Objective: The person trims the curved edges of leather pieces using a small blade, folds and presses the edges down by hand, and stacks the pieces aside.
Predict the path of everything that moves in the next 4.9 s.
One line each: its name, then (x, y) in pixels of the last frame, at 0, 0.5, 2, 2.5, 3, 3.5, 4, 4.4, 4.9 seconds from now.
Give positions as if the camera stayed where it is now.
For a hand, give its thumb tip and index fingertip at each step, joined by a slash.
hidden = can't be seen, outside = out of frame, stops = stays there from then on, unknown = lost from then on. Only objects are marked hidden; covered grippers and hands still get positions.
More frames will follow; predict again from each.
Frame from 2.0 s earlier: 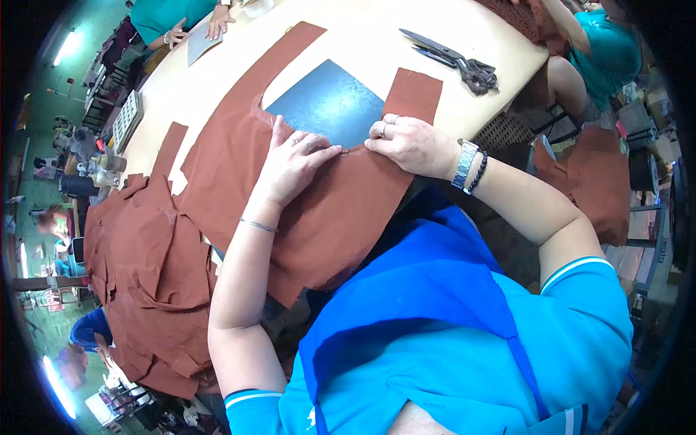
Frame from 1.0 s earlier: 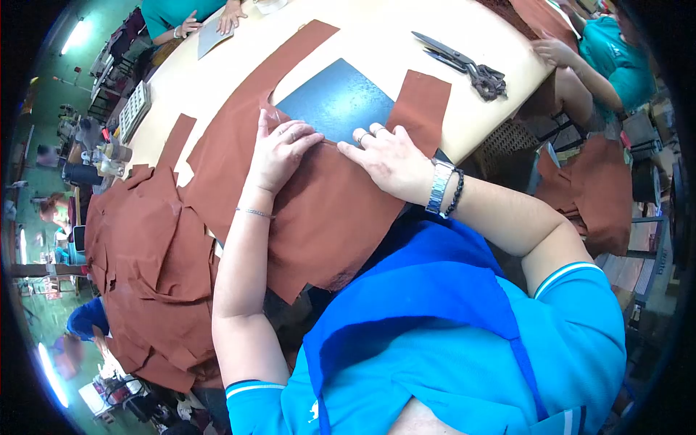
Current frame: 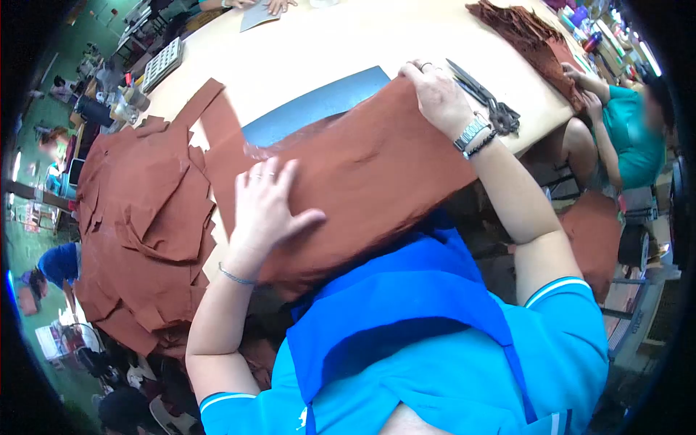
brown leather piece: (348, 185) (359, 195) (355, 202) (349, 197) (345, 206) (339, 207) (298, 237) (205, 346) outside
left hand: (320, 212)/(295, 162) (348, 166)/(338, 138) (293, 200)/(298, 190) (275, 209)/(281, 202) (253, 212)/(259, 209) (253, 217)/(256, 201) (219, 280)/(215, 270) outside/(138, 431) (139, 400)/(145, 406)
right hand: (414, 88)/(404, 78) (373, 141)/(364, 128) (324, 222)/(317, 172) (314, 232)/(298, 190) (306, 242)/(288, 198) (303, 249)/(284, 200) (302, 248)/(275, 201) (310, 163)/(297, 137) (312, 167)/(300, 145)

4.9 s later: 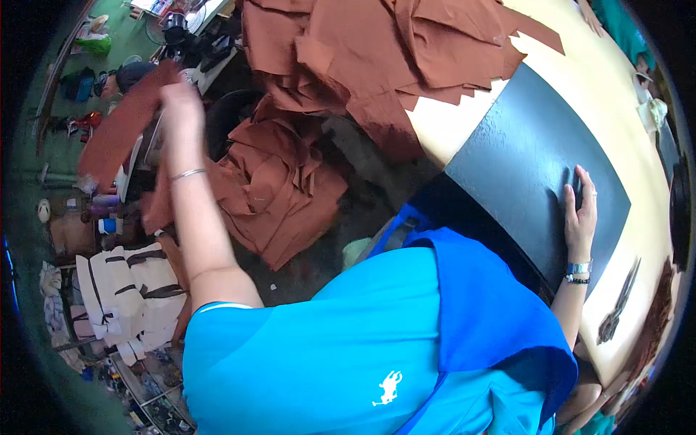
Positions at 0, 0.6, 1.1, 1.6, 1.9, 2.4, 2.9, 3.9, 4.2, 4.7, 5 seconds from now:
brown leather piece: (136, 125) (251, 176) (297, 160) stops
brown leather piece: (402, 38) (402, 38) outside (587, 180) (581, 201) (616, 196) (608, 144) (595, 162) (598, 162) (605, 154) (587, 160)
left hand: (186, 87)/(180, 98) (277, 132)/(262, 136) (442, 29)/(436, 6) (548, 245)/(579, 245) (520, 185)/(536, 179) outside (562, 122)/(553, 78) (488, 77)/(488, 80) (503, 106)/(499, 92) (525, 103)/(522, 96) (533, 144)/(525, 130)
right hand: (569, 187)/(579, 167) (567, 189)/(577, 173) (567, 190)/(576, 176) (598, 217)/(617, 197) (594, 263)/(603, 244) (645, 310)/(658, 294) (603, 220)/(612, 220) (612, 305)/(610, 315) (623, 265)/(626, 266) (618, 230)/(630, 224) (603, 276)/(610, 280)

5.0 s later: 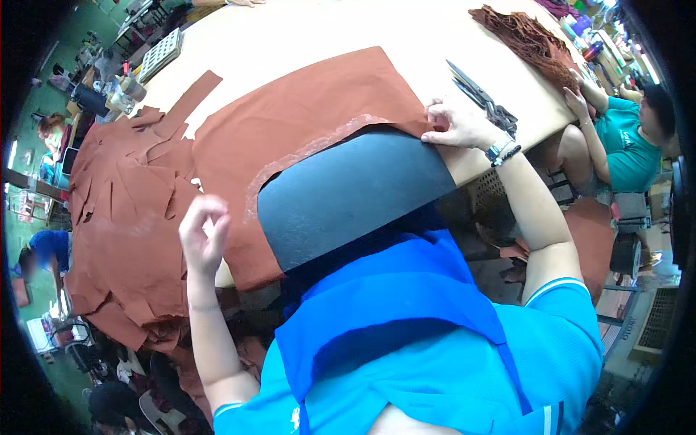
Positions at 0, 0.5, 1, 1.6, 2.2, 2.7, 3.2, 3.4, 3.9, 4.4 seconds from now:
brown leather piece: (304, 114) (310, 95) (274, 114) (287, 120) (282, 125) (282, 126) (287, 117) (287, 119) (269, 116) (267, 119)
small black thread snips: (469, 94) (469, 94) (469, 96) (307, 205) (296, 204) (293, 207) (307, 200) (356, 141) (421, 68) (433, 68)
left hand: (231, 217)/(225, 211) (280, 143)/(260, 115) (202, 195)/(195, 197) (247, 210)/(235, 192) (247, 210)/(233, 193) (253, 213)/(238, 192) (250, 216)/(216, 191) (216, 181)/(183, 156) (277, 169)/(254, 138) (275, 175)/(249, 146)
right hand: (427, 134)/(437, 124) (449, 108)/(449, 104) (474, 94)/(475, 90) (295, 185)/(291, 206) (287, 189)/(286, 212) (284, 191)/(285, 214) (302, 181)/(304, 204) (384, 90)/(405, 81) (413, 74)/(418, 69) (420, 74)/(429, 59)

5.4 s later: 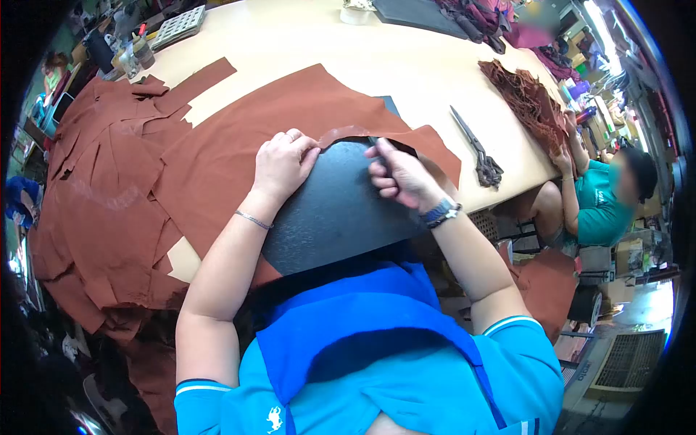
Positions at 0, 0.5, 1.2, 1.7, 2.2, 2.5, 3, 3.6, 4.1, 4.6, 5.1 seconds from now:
brown leather piece: (256, 130) (252, 126) (250, 127) (249, 124) (268, 118) (249, 134) (257, 179) (273, 207) (283, 210) (278, 211) (264, 208)
small black thread snips: (380, 156) (354, 149) (351, 149) (354, 156) (429, 141) (459, 136) stops
left hand: (316, 149)/(312, 147) (312, 144)/(310, 143) (312, 143)/(309, 141) (313, 142)/(309, 141) (291, 167)/(295, 143) (287, 145)/(260, 109) (281, 227)/(249, 171) (349, 188)/(335, 169) (317, 167)/(326, 165) (307, 169)/(323, 167) (283, 155)/(293, 154)
right hand: (385, 137)/(372, 155) (352, 132)/(338, 146) (349, 135)/(336, 148) (351, 138)/(337, 152) (426, 111)/(419, 111) (395, 138)/(404, 120) (404, 161)/(400, 142) (388, 133)/(373, 114) (364, 167)/(353, 163) (355, 180)/(344, 168) (346, 183)/(335, 168)

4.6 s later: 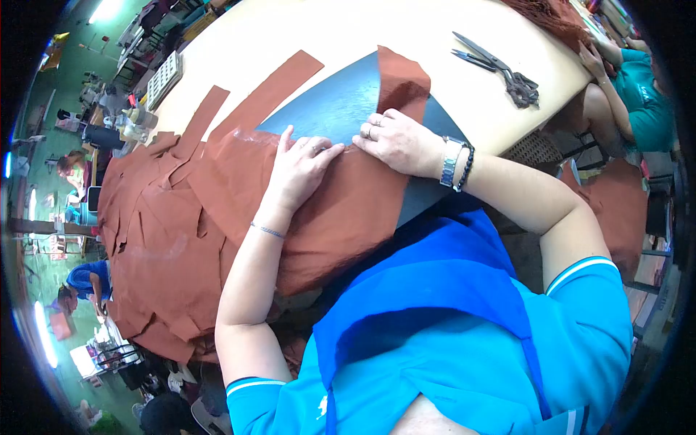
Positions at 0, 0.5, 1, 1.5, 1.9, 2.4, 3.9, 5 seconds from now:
brown leather piece: (310, 207) (294, 208) (297, 208) (311, 215) (377, 167) (387, 171) (371, 192) (361, 197)
left hand: (324, 157)/(339, 148) (298, 152)/(306, 147) (296, 149)/(304, 144) (284, 185)/(266, 165) (379, 220)/(356, 171) (338, 153)/(336, 142) (316, 206)/(315, 196) (285, 227)/(288, 221)
right hand: (373, 150)/(359, 142) (364, 156)/(349, 145) (346, 152)/(324, 144) (393, 145)/(387, 139) (372, 95)/(360, 76) (365, 116)/(352, 107) (348, 208)/(327, 173) (335, 230)/(311, 203)

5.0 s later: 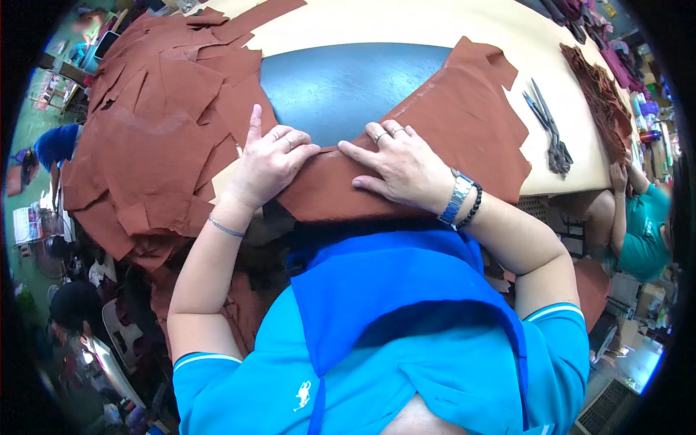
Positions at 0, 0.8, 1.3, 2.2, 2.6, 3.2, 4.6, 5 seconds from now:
brown leather piece: (413, 163) (419, 167) (268, 205) (150, 354) (165, 322) stops
brown leather piece: (141, 130) (141, 130) (141, 130) (141, 130) (141, 130) (149, 140) (391, 108) (385, 48)
left hand: (306, 154)/(312, 150) (303, 200)/(250, 154) (152, 214)/(165, 193) (146, 287)/(143, 288) (154, 286)/(153, 295) (148, 118)/(127, 128) (353, 183)/(343, 131) (340, 74)/(319, 41)
right hand: (358, 182)/(347, 144) outside (557, 427)/(492, 423) outside (455, 408)/(391, 423) (411, 171)/(407, 151) (492, 62)/(501, 56) (540, 51)/(543, 50)

